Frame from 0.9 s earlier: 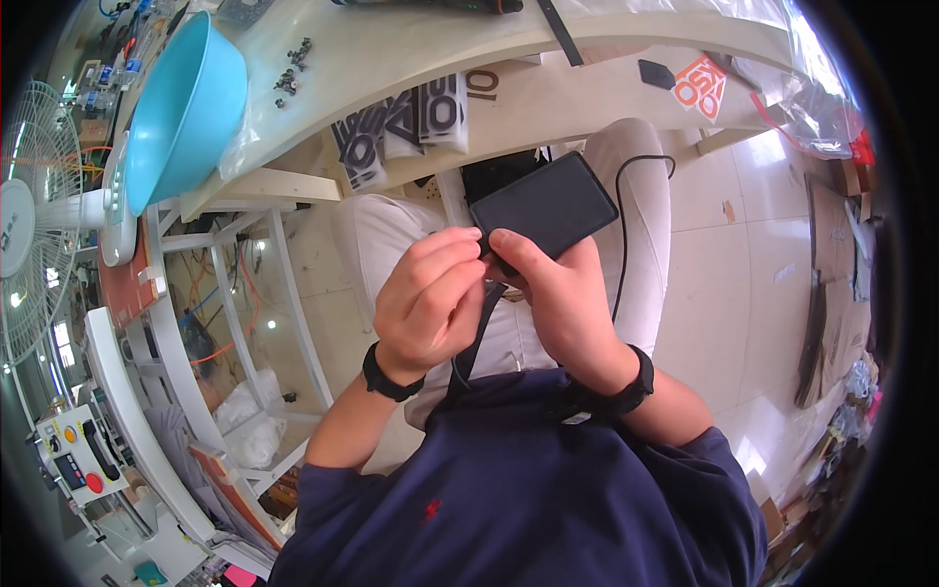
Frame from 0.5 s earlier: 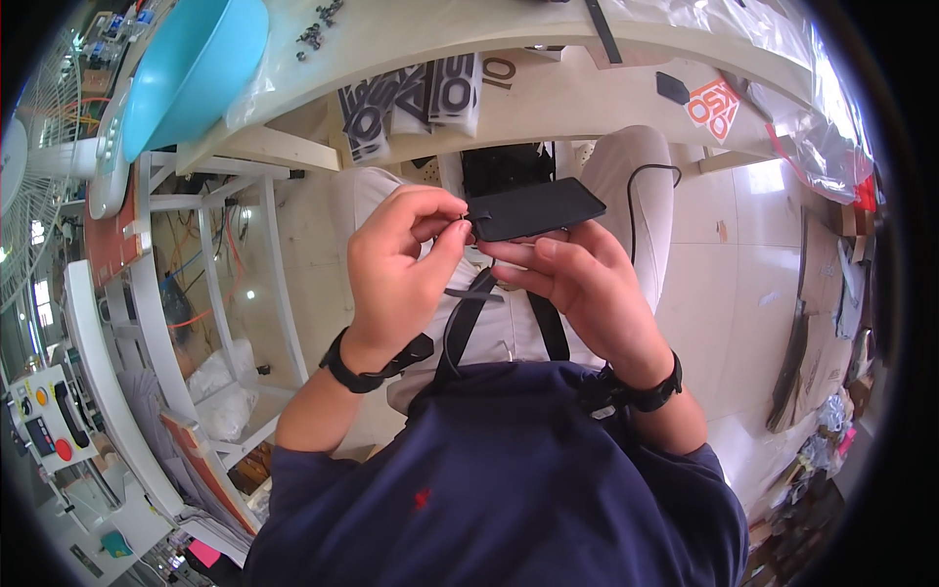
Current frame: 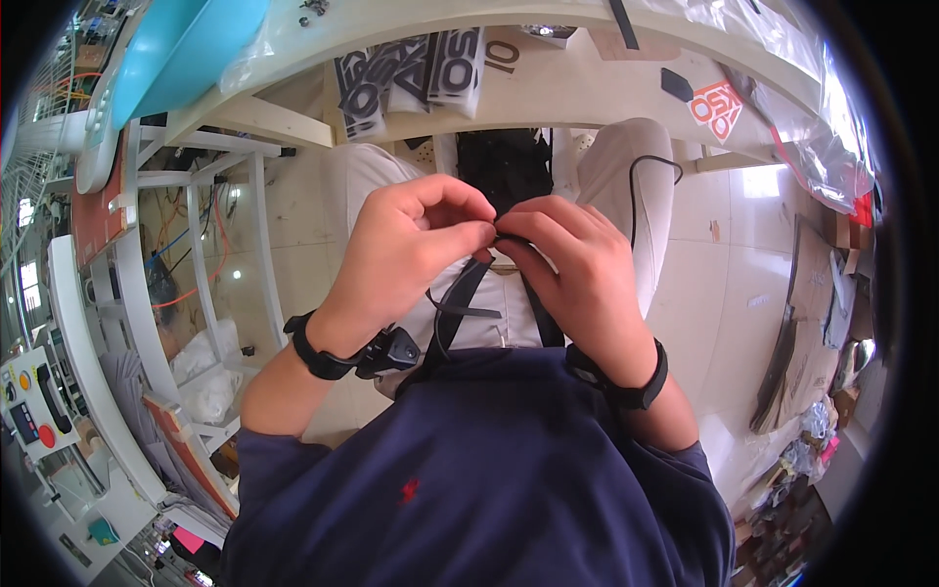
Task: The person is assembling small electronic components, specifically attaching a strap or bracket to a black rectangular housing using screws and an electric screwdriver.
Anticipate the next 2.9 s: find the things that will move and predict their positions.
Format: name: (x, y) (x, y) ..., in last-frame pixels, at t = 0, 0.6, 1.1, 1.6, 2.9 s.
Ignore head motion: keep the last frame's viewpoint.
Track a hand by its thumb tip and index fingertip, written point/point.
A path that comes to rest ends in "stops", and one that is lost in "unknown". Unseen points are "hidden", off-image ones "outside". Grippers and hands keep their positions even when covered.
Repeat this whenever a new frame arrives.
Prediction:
black rectangular housing: (521, 238) (553, 243) (553, 240) (552, 209) (500, 225)
black strap: (467, 310) (520, 287) (536, 299) (511, 271) (495, 321)
left hand: (481, 227)/(490, 216) (484, 243)/(497, 224) (503, 244)/(515, 228) (491, 204)/(504, 188) (484, 264)/(484, 249)
right hand: (508, 243)/(517, 231) (519, 244)/(522, 232) (525, 239)/(534, 216) (518, 202)/(523, 183) (491, 249)/(516, 245)

